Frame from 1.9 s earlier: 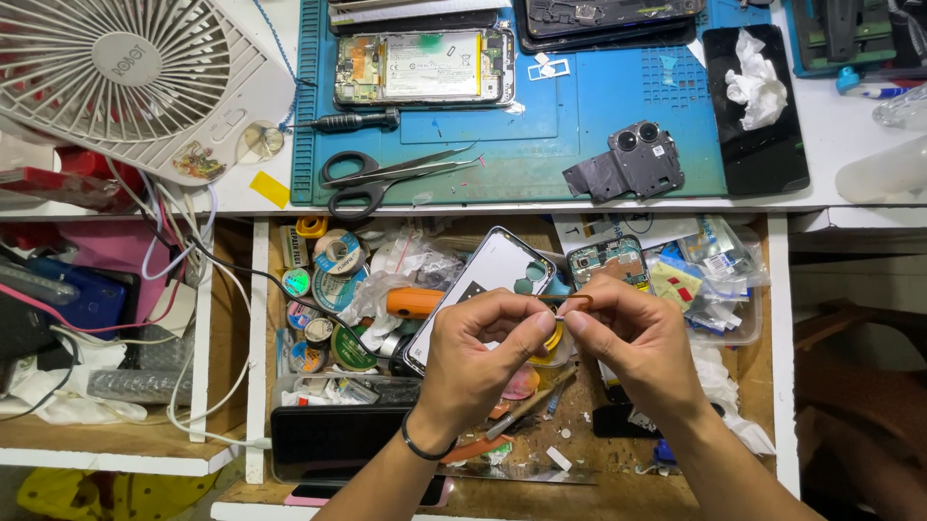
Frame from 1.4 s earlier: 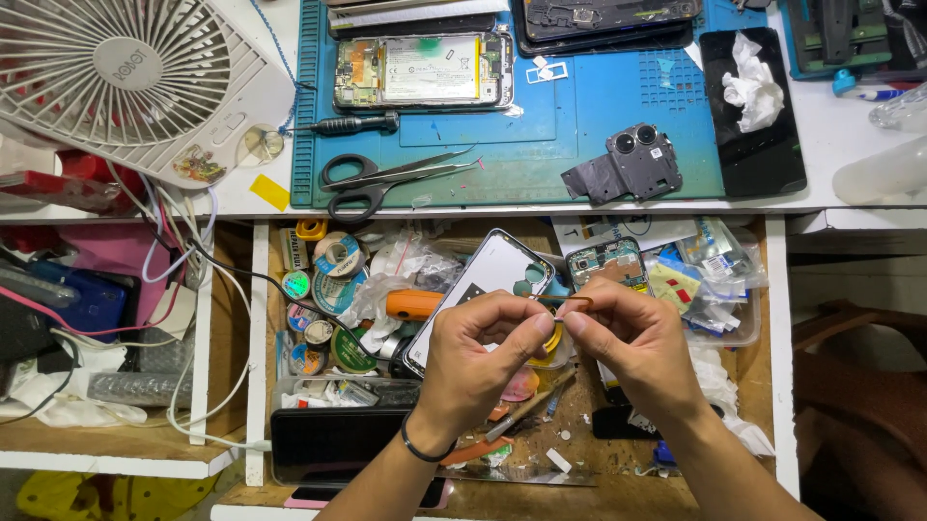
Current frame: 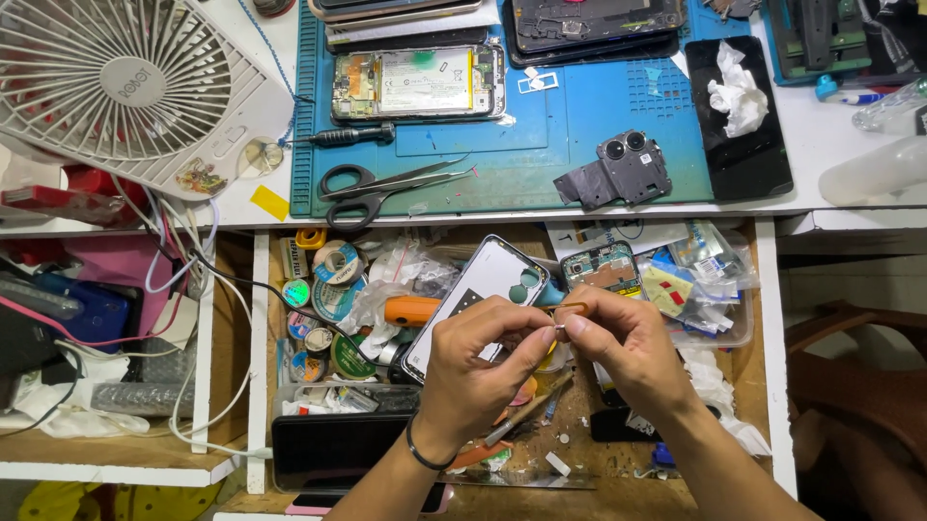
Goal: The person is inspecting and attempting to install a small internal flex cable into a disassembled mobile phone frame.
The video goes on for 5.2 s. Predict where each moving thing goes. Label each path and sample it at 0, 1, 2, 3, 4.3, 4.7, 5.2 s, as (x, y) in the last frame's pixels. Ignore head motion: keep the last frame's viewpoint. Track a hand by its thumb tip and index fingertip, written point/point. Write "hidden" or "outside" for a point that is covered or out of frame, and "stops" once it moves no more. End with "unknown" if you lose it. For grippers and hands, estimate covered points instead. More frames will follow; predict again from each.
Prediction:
right hand: (569, 321)/(565, 342) (560, 320)/(559, 341) (560, 349)/(562, 338) stops

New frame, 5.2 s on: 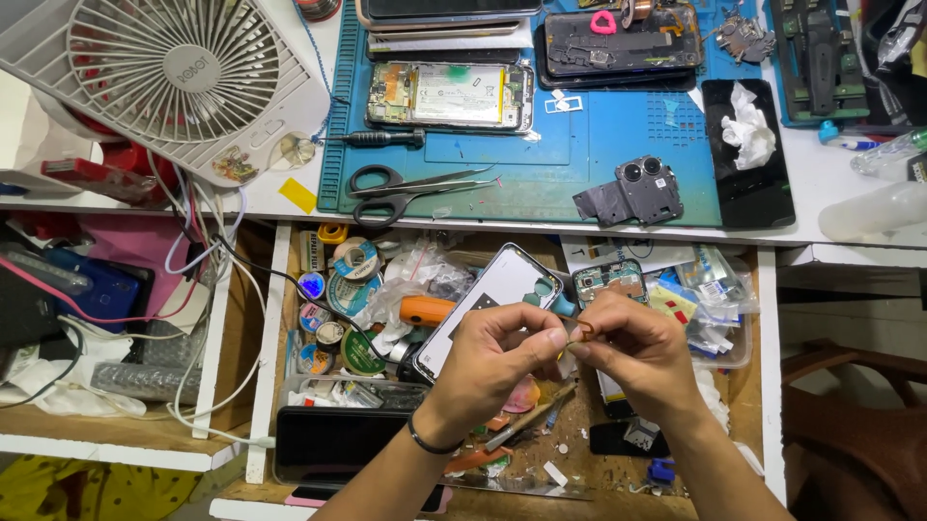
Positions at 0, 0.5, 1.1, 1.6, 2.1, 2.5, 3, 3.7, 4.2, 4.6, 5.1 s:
right hand: (573, 349)/(576, 340) (584, 342)/(587, 330) (581, 339)/(581, 319) (580, 334)/(579, 323) (576, 339)/(575, 326) (577, 338)/(573, 327) stops

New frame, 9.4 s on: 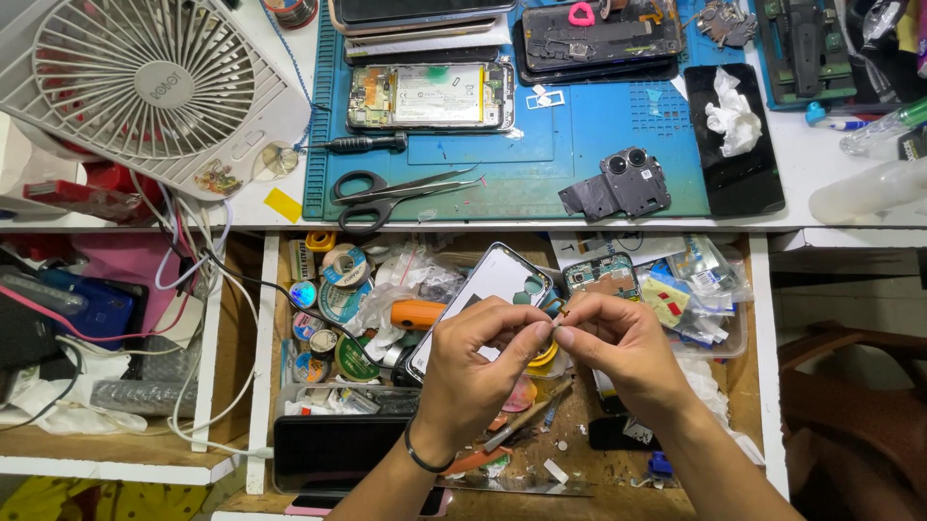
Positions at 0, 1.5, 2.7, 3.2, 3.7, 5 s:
small orange flex cable: (561, 317) (569, 313) (558, 323) (559, 322) (586, 294) (602, 283)
left hand: (545, 329)/(550, 331) (561, 347)/(562, 330) (551, 334)/(550, 326) (540, 329)/(541, 324) (555, 356)/(559, 348) (588, 371)/(588, 367)
right hand: (559, 335)/(562, 332) (571, 338)/(573, 335) (555, 339)/(559, 339) (561, 339)/(563, 333) (590, 321)/(589, 323) (610, 311)/(607, 311)

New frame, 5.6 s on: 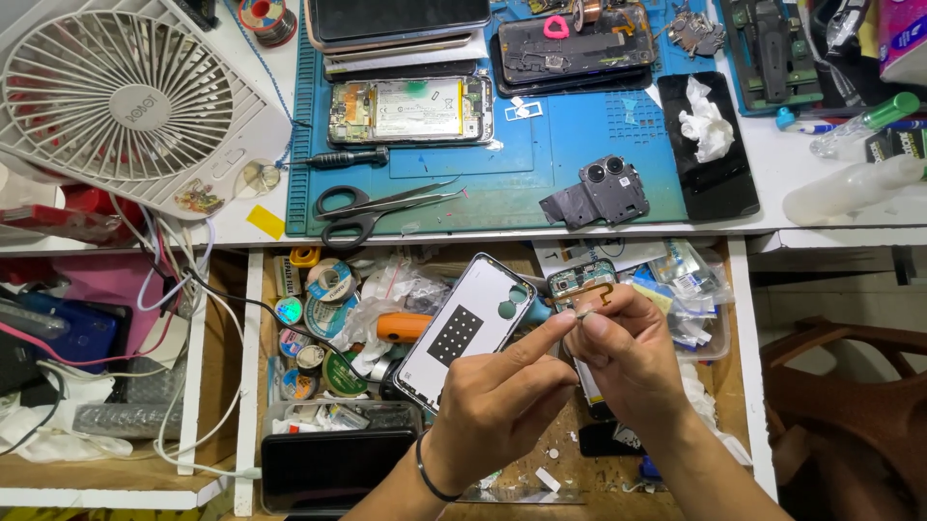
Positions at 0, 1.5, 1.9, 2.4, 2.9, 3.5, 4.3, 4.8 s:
small orange flex cable: (584, 292) (558, 303) (561, 299) (530, 381) (524, 382) (523, 382) (527, 383) (556, 310)
left hand: (569, 383)/(568, 378) (501, 315)/(508, 321) (501, 316)/(513, 324) (503, 331)/(507, 325) (495, 327)/(498, 327) (494, 327)/(497, 327) (489, 325)/(495, 328) (539, 353)/(547, 359)
right hand: (591, 322)/(598, 319) (562, 330)/(572, 327) (565, 330)/(570, 327) (544, 385)/(552, 385) (527, 381)/(537, 384) (530, 379)/(538, 384) (532, 379)/(541, 384) (559, 334)/(561, 332)

